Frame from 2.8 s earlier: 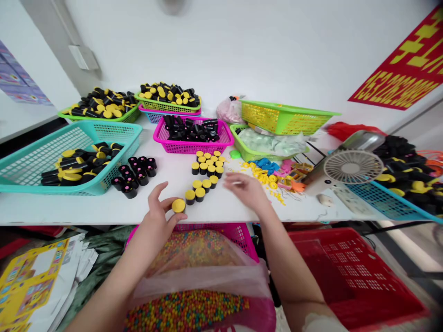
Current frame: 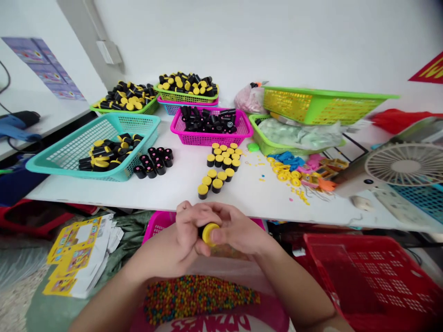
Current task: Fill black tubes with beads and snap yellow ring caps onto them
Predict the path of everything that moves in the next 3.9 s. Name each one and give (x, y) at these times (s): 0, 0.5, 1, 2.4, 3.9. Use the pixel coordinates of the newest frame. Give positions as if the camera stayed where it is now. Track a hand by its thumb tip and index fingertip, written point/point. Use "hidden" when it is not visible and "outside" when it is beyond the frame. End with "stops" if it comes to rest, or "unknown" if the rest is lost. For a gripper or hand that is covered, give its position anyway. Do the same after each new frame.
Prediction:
black tube: (204, 231) (202, 215) (203, 194) hidden hidden
yellow ring cap: (211, 234) (208, 214) (203, 190) hidden hidden
black tube: hidden hidden hidden (189, 216) (202, 228)
yellow ring cap: hidden hidden hidden (195, 210) (209, 229)
left hand: (204, 240)/(220, 225) (201, 219)/(214, 209) (206, 200)/(199, 178) (210, 225)/(205, 187) (204, 234)/(210, 212)
right hand: (209, 243)/(195, 210) (204, 224)/(201, 194) (270, 159)/(271, 164) (205, 200)/(209, 194) (216, 236)/(209, 205)

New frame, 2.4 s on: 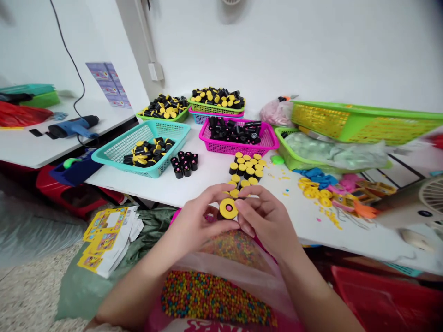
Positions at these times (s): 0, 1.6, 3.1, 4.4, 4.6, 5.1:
black tube: (221, 213) (233, 227) (226, 197) stops
yellow ring cap: (228, 208) (239, 230) (225, 193) stops
black tube: hidden hidden (177, 173) (225, 223) stops
yellow ring cap: hidden hidden (327, 169) (235, 223) (234, 225) (237, 222)
left hand: (237, 226)/(235, 191) (232, 233)/(237, 214) (183, 174)/(176, 170) (233, 229)/(234, 211) (232, 224)/(231, 208) (241, 231)/(237, 212)
right hand: (236, 201)/(239, 197) (244, 237)/(237, 208) (319, 169)/(321, 172) (242, 209)/(245, 223) (243, 211)/(248, 225) (247, 209)/(251, 224)

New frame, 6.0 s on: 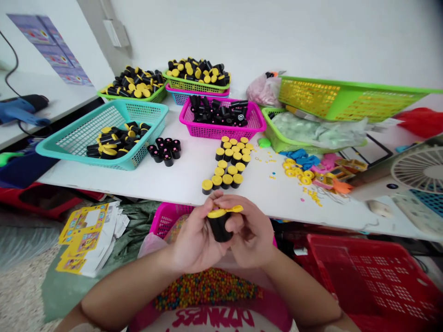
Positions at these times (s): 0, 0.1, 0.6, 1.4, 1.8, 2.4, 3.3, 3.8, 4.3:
black tube: (221, 228) (218, 223) (237, 242) (204, 186) (208, 185) stops
yellow ring cap: (217, 213) (215, 207) (235, 224) (203, 180) (208, 178) stops
black tube: hidden hidden hidden hidden (164, 158) (211, 201) (219, 225) (214, 219) (188, 191)
yellow ring cap: hidden hidden hidden (288, 163) (307, 157) (223, 191) (216, 212) (218, 215) (188, 186)
left hand: (213, 196)/(222, 199) (207, 196)/(218, 195) (206, 212)/(223, 199) (207, 190)/(196, 165) (170, 162)/(166, 156) (217, 203)/(217, 186) (212, 206)/(214, 196) (215, 220)/(226, 218) (195, 191)/(180, 170)
right hand: (220, 230)/(224, 206) (222, 227)/(237, 199) (229, 237)/(224, 215) (294, 172)/(290, 172) (312, 157)/(307, 153) (234, 185)/(233, 186) (221, 233)/(218, 211) (217, 220)/(206, 213) (296, 158)/(290, 158)

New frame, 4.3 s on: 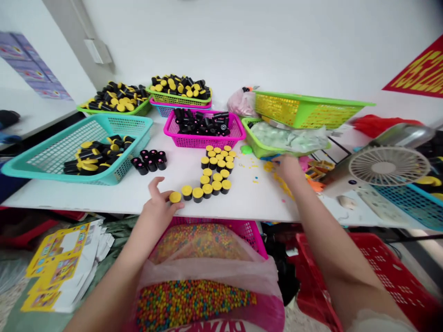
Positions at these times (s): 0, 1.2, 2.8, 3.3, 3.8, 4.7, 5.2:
black tube: (175, 202) hidden (186, 191) stops
yellow ring cap: (175, 196) hidden (185, 185) stops
black tube: hidden (178, 233) (205, 235) (173, 204) (179, 194) stops
yellow ring cap: hidden (195, 221) (210, 232) (174, 199) (177, 188) stops
black tube: hidden hidden hidden hidden (136, 164) (162, 176) (186, 221)
yellow ring cap: hidden hidden hidden hidden (274, 168) (195, 196) (187, 219)
left hand: (182, 201)/(166, 181) (213, 218)/(196, 182) (208, 242)/(217, 228) (179, 204)/(159, 178) (154, 172)/(149, 162) (178, 180)/(173, 168) (202, 225)/(197, 207)
right hand: (274, 163)/(270, 163) (221, 195)/(215, 195) (201, 237)/(193, 225) (273, 169)/(271, 168) (277, 165)/(275, 167) (218, 188)/(212, 180) (207, 209)/(205, 205)

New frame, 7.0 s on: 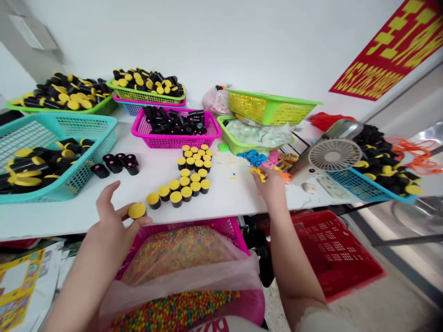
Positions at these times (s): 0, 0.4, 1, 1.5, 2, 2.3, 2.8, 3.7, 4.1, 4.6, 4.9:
black tube: (138, 218) (143, 206) (150, 207) stops
yellow ring cap: (137, 210) (140, 200) (147, 201) stops
black tube: (132, 165) (132, 165) (130, 172) (168, 225) (163, 240) (173, 246) (175, 235) (140, 209) (147, 208) stops
yellow ring cap: hidden (265, 165) (231, 173) (176, 213) (166, 228) (168, 229) (177, 230) (139, 203) (145, 201) stops
black tube: (100, 171) (100, 171) (100, 171) (100, 171) (100, 171) (100, 171) (100, 171) (100, 171) (100, 171) (103, 181) (153, 234)
yellow ring cap: hidden hidden hidden hidden hidden hidden hidden (257, 170) (259, 159) (242, 162) (191, 203)
left hand: (147, 215)/(123, 184) (153, 199)/(141, 179) (139, 177)/(136, 172) (172, 232)/(177, 212) (159, 225)/(161, 214) (166, 220)/(172, 208) (181, 239)/(187, 219) (148, 206)/(132, 186) (122, 182)/(106, 170) (110, 184)/(100, 179) (165, 244)/(147, 230)
right hand: (252, 173)/(255, 169) (258, 168)/(263, 168) (230, 178)/(236, 174) (195, 218)/(185, 218) (180, 247)/(167, 242) (190, 238)/(167, 225) (191, 241)/(189, 214) (256, 172)/(253, 168) (258, 160)/(258, 155) (244, 163)/(239, 156) (197, 210)/(196, 198)

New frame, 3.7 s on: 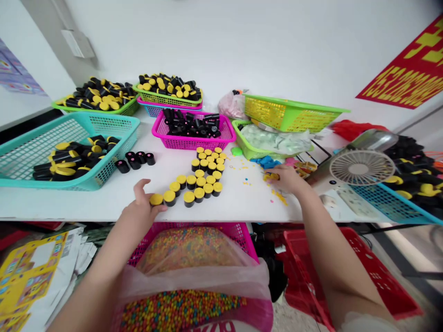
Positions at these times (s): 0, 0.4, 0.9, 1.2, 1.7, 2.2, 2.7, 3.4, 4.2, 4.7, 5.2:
black tube: (122, 166) (122, 166) (125, 176) (171, 230) (189, 241) (185, 251) (192, 256) (193, 257) (196, 259) (191, 250) (196, 250)
yellow ring cap: (271, 177) (274, 166) (258, 167) (208, 204) (194, 233) (187, 237) (190, 241) (193, 241) (199, 238) (193, 234) (193, 236)
left hand: (163, 202)/(150, 182) (142, 178)/(128, 166) (131, 179)/(122, 173) (181, 241)/(165, 225) (183, 237)/(193, 223) (179, 223)/(186, 216) (186, 227)/(190, 219) (186, 233)/(196, 217) (182, 233)/(197, 223) (183, 222)/(191, 214) (190, 223)/(196, 213)
right hand: (270, 178)/(267, 174) (273, 166)/(274, 162) (260, 169)/(255, 161) (214, 212)/(213, 199) (205, 249)/(196, 236) (187, 269)/(186, 244) (203, 251)/(188, 239) (199, 254)/(193, 241) (214, 242)/(205, 235) (208, 248)/(194, 235) (197, 252)/(191, 233)

